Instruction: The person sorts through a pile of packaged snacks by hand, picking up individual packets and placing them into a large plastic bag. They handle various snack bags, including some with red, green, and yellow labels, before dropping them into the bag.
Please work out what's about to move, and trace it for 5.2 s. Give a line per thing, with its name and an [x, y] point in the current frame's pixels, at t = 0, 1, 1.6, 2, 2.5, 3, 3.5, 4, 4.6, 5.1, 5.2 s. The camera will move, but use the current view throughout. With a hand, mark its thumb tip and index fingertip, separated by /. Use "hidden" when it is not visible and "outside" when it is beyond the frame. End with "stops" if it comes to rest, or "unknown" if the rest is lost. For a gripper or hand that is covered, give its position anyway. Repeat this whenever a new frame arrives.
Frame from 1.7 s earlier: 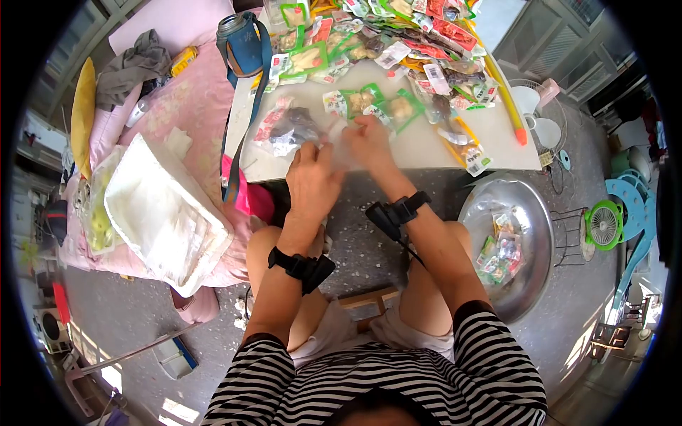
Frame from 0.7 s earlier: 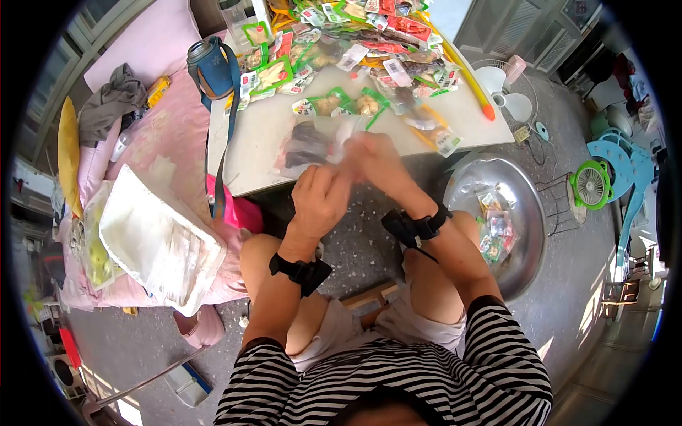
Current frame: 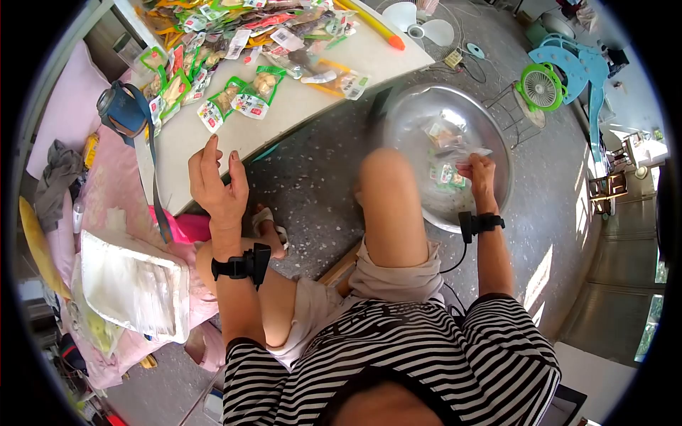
clear plastic bag filled with snack packets: [452, 152] hidden hidden [427, 136] stops
clear plastic bag: hidden hidden [128, 300] [158, 181] [212, 132] [211, 139] [204, 139] [189, 149] [179, 147] [178, 156] [179, 156]
green snack packet with pale round pieces: [259, 92] [259, 92] [259, 92] [259, 92] [259, 92] [259, 92] [259, 92] [259, 92] [259, 92] [274, 93] [277, 95]
left hand: [230, 153]/[215, 136] [139, 300]/[137, 304] [134, 310]/[131, 310] [167, 196]/[168, 195] [226, 133]/[221, 136] [237, 149]/[233, 150] [212, 147]/[209, 149] [204, 156]/[207, 155] [193, 163]/[191, 151] [216, 172]/[208, 158] [218, 173]/[210, 158]
right hand: [472, 153]/[465, 155] [387, 114]/[342, 103] [217, 177]/[214, 185] [209, 161]/[213, 170] [234, 127]/[239, 137] [228, 136]/[237, 142] [219, 136]/[230, 144] [220, 141]/[225, 148] [235, 132]/[244, 129] [269, 128]/[271, 110] [276, 112]/[281, 90]

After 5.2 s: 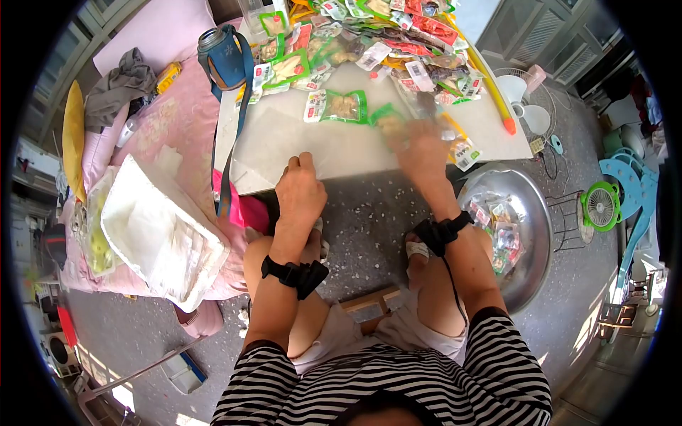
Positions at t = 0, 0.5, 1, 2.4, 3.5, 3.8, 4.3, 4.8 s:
green snack packet with pale round pieces: [393, 128] [387, 137] [352, 170] [297, 139] [289, 133] stops
green snack packet with brownish pieces: [337, 106] [337, 106] [337, 106] [337, 106] [347, 116] [390, 118] [394, 151] [386, 146]
left hand: [310, 179]/[309, 160] [311, 165]/[309, 167] [309, 159]/[309, 158] [313, 160]/[317, 152] [284, 156]/[286, 151] [294, 156]/[296, 152] stops
right hand: [392, 147]/[405, 129] [387, 155]/[401, 142] [359, 176]/[351, 166] [336, 170]/[326, 158] [354, 142]/[355, 126] [381, 127]/[391, 117] [385, 156]/[393, 134] [400, 175]/[383, 148]

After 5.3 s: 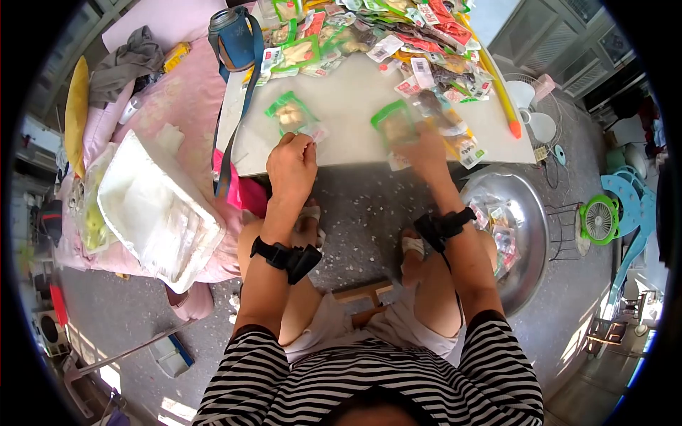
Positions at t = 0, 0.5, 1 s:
clear plastic bag: [288, 119] [282, 121] [272, 115]
green snack packet with pale round pieces: [295, 117] [288, 117] [275, 108]
green snack packet with brownish pieces: [396, 132] [340, 164] [288, 128]
right hand: [393, 144]/[407, 130] [350, 157]/[344, 159] [307, 141]/[302, 138]

